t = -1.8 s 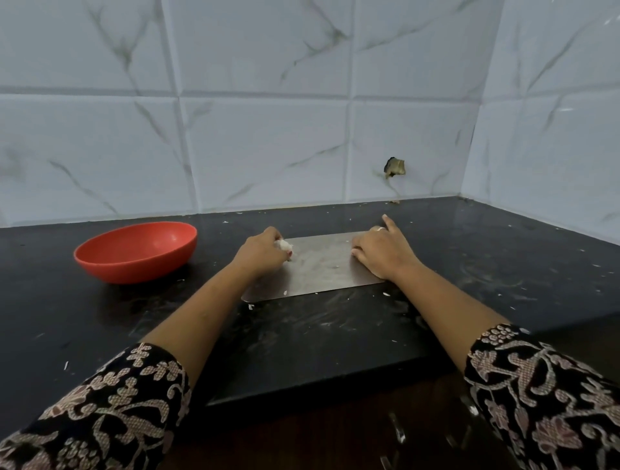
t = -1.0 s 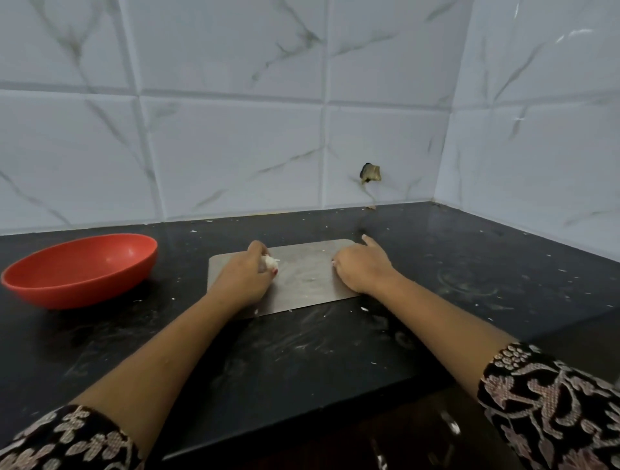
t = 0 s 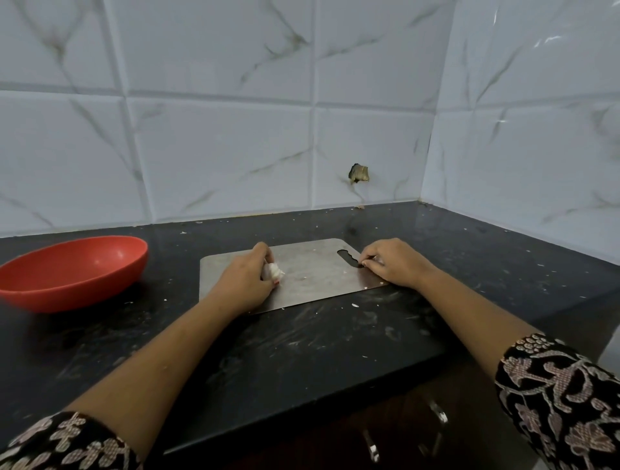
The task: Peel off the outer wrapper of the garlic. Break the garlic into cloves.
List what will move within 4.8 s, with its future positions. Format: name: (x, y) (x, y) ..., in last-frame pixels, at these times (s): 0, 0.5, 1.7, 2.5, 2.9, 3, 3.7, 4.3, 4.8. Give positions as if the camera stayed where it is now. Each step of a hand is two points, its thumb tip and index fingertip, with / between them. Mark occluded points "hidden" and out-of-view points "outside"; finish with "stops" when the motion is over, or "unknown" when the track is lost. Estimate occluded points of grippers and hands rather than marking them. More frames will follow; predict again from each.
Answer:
white garlic bulb: (274, 271) (276, 271) (263, 245) (264, 256) stops
left hand: (281, 274)/(272, 263) (283, 275)/(275, 262) (258, 241)/(268, 232) (262, 253)/(265, 248) (266, 259)/(264, 251) (263, 259)/(265, 254) (261, 256)/(263, 253) (264, 260)/(269, 254) (264, 258)/(269, 251)
right hand: (366, 260)/(359, 262) (367, 260)/(362, 264) (262, 241)/(251, 241) (263, 258)/(253, 260) (263, 265)/(248, 263) (262, 268)/(250, 265) (261, 259)/(258, 264) stops

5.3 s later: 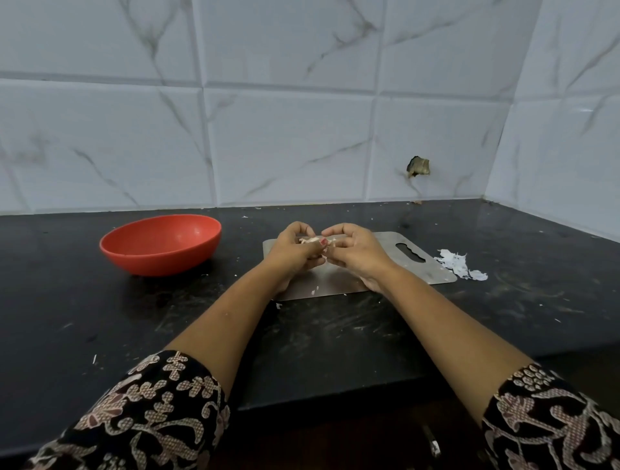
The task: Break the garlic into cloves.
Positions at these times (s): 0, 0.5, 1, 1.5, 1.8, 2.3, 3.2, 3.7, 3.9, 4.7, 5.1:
white garlic bulb: (321, 242) (324, 239) (312, 238) (291, 241) (292, 245) (290, 250) (286, 243) (290, 240) stops
left hand: (325, 241)/(318, 238) (316, 236)/(321, 239) (319, 236)/(318, 240) (298, 244)/(294, 247) (293, 247)/(288, 249) (289, 254)/(282, 248) (287, 238)/(291, 236) (287, 235)/(290, 239) (295, 240)/(295, 243) (291, 237)/(293, 242) (297, 242)/(296, 240)
right hand: (320, 248)/(321, 238) (327, 237)/(321, 240) (323, 237)/(320, 237) (299, 243)/(298, 244) (297, 245)/(298, 250) (291, 250)/(291, 251) (293, 247)/(291, 234) (296, 243)/(292, 232) (293, 244)/(290, 236) (296, 238)/(291, 236) (300, 238)/(293, 237)

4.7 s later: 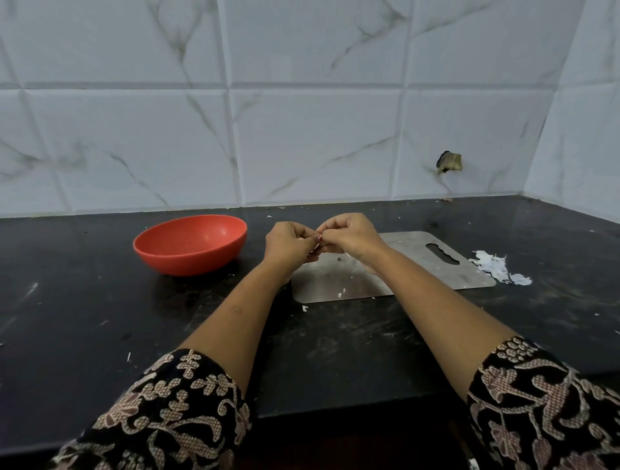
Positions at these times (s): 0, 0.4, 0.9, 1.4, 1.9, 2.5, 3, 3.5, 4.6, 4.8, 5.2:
white garlic bulb: (317, 242) (319, 243) (319, 245) (313, 248) (308, 259) (303, 249) (323, 230) (322, 233) (329, 235) stops
garlic clove: hidden hidden hidden (325, 279) (325, 279) (322, 254) (330, 258) stops
left hand: (316, 238)/(319, 242) (322, 242)/(322, 241) (320, 241)/(321, 242) (310, 245)/(314, 247) (301, 252)/(311, 253) (300, 239)/(303, 226) (320, 228)/(328, 223) (327, 235)/(326, 232) (333, 236)/(330, 235) stops
right hand: (321, 239)/(316, 237) (325, 239)/(318, 237) (327, 246)/(316, 243) (313, 252)/(310, 248) (325, 256)/(318, 242) (320, 250)/(316, 246) (314, 242)/(319, 231) (326, 232)/(321, 228) (329, 237)/(324, 231) stops

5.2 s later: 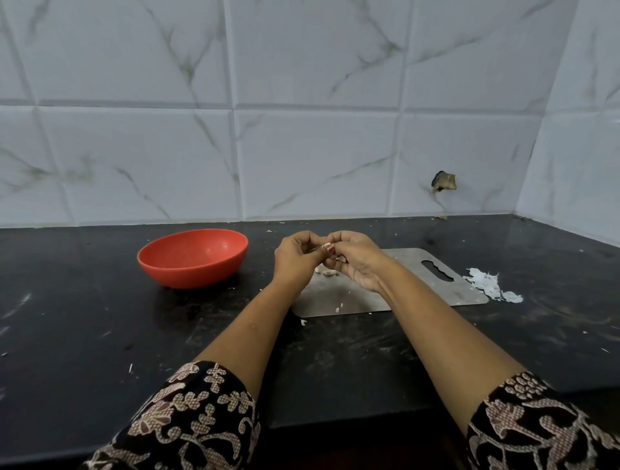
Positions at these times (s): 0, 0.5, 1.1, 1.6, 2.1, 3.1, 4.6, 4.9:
white garlic bulb: (327, 249) (317, 248) (315, 242) (320, 242) (320, 242) (323, 247) stops
left hand: (330, 249)/(328, 247) (311, 240)/(309, 244) (313, 242)/(308, 241) (319, 241)/(320, 235) (320, 233)/(328, 250) (323, 236)/(328, 260) (322, 240)/(330, 264) (321, 242)/(326, 264)
right hand: (329, 252)/(323, 245) (321, 261)/(314, 244) (317, 245)/(313, 244) (320, 246)/(314, 242) (317, 242)/(317, 245) (317, 242)/(316, 260) (321, 250)/(324, 261) (322, 249)/(324, 262)

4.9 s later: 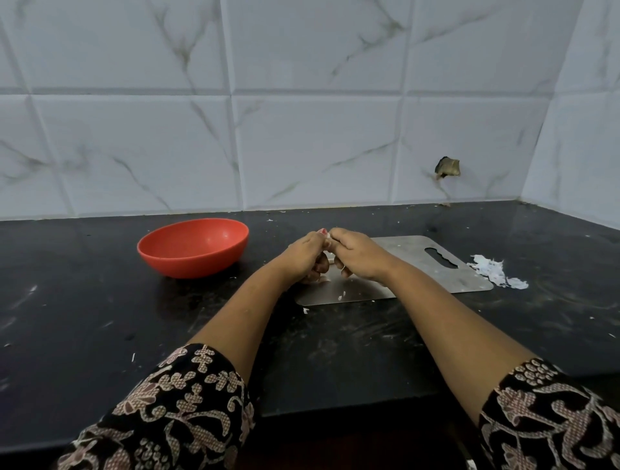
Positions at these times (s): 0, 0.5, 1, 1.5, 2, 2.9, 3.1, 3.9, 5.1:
white garlic bulb: (326, 238) (326, 236) (330, 243) (333, 252) (317, 243) (337, 226) (346, 232) (390, 240) (306, 235)
left hand: (323, 230)/(328, 252) (322, 224)/(331, 249) (327, 228)/(333, 257) (332, 232)/(328, 260) (314, 231)/(324, 249) (336, 221)/(339, 239) (341, 226)/(345, 242) (392, 238)/(380, 247) (302, 237)/(310, 244)
right hand: (324, 237)/(326, 250) (323, 233)/(326, 247) (325, 239)/(324, 241) (337, 239)/(334, 242) (333, 257)/(323, 248) (341, 219)/(333, 222) (346, 223)/(339, 229) (393, 240)/(389, 236) (325, 270)/(306, 268)

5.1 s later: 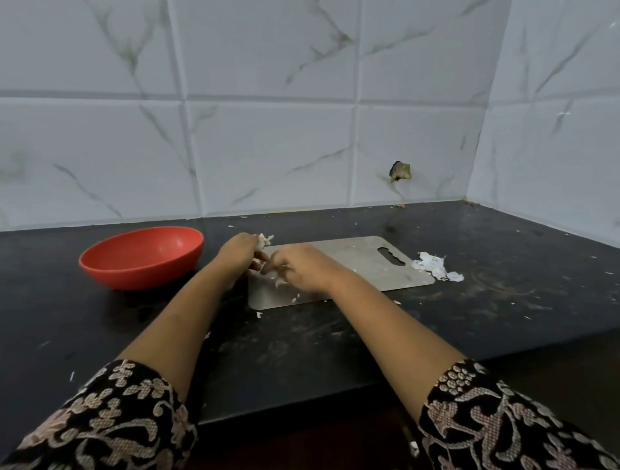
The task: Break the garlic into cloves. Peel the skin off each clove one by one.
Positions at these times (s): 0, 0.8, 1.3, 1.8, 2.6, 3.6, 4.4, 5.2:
white garlic bulb: (263, 240) (270, 239) (278, 242) (284, 245) (310, 251) (297, 239) (292, 234) (292, 228)
left hand: (260, 242)/(268, 249) (264, 232)/(270, 244) (272, 235)/(275, 250) (281, 236)/(281, 251) (312, 253)/(313, 254) (292, 233)/(286, 248) (290, 233)/(282, 249) (293, 227)/(292, 235)
right hand: (282, 273)/(264, 273) (301, 260)/(295, 254) (288, 259)/(284, 261) (314, 265)/(312, 269) (317, 246)/(312, 241) (293, 244)/(291, 254) (292, 241)/(288, 244) (298, 233)/(292, 248)

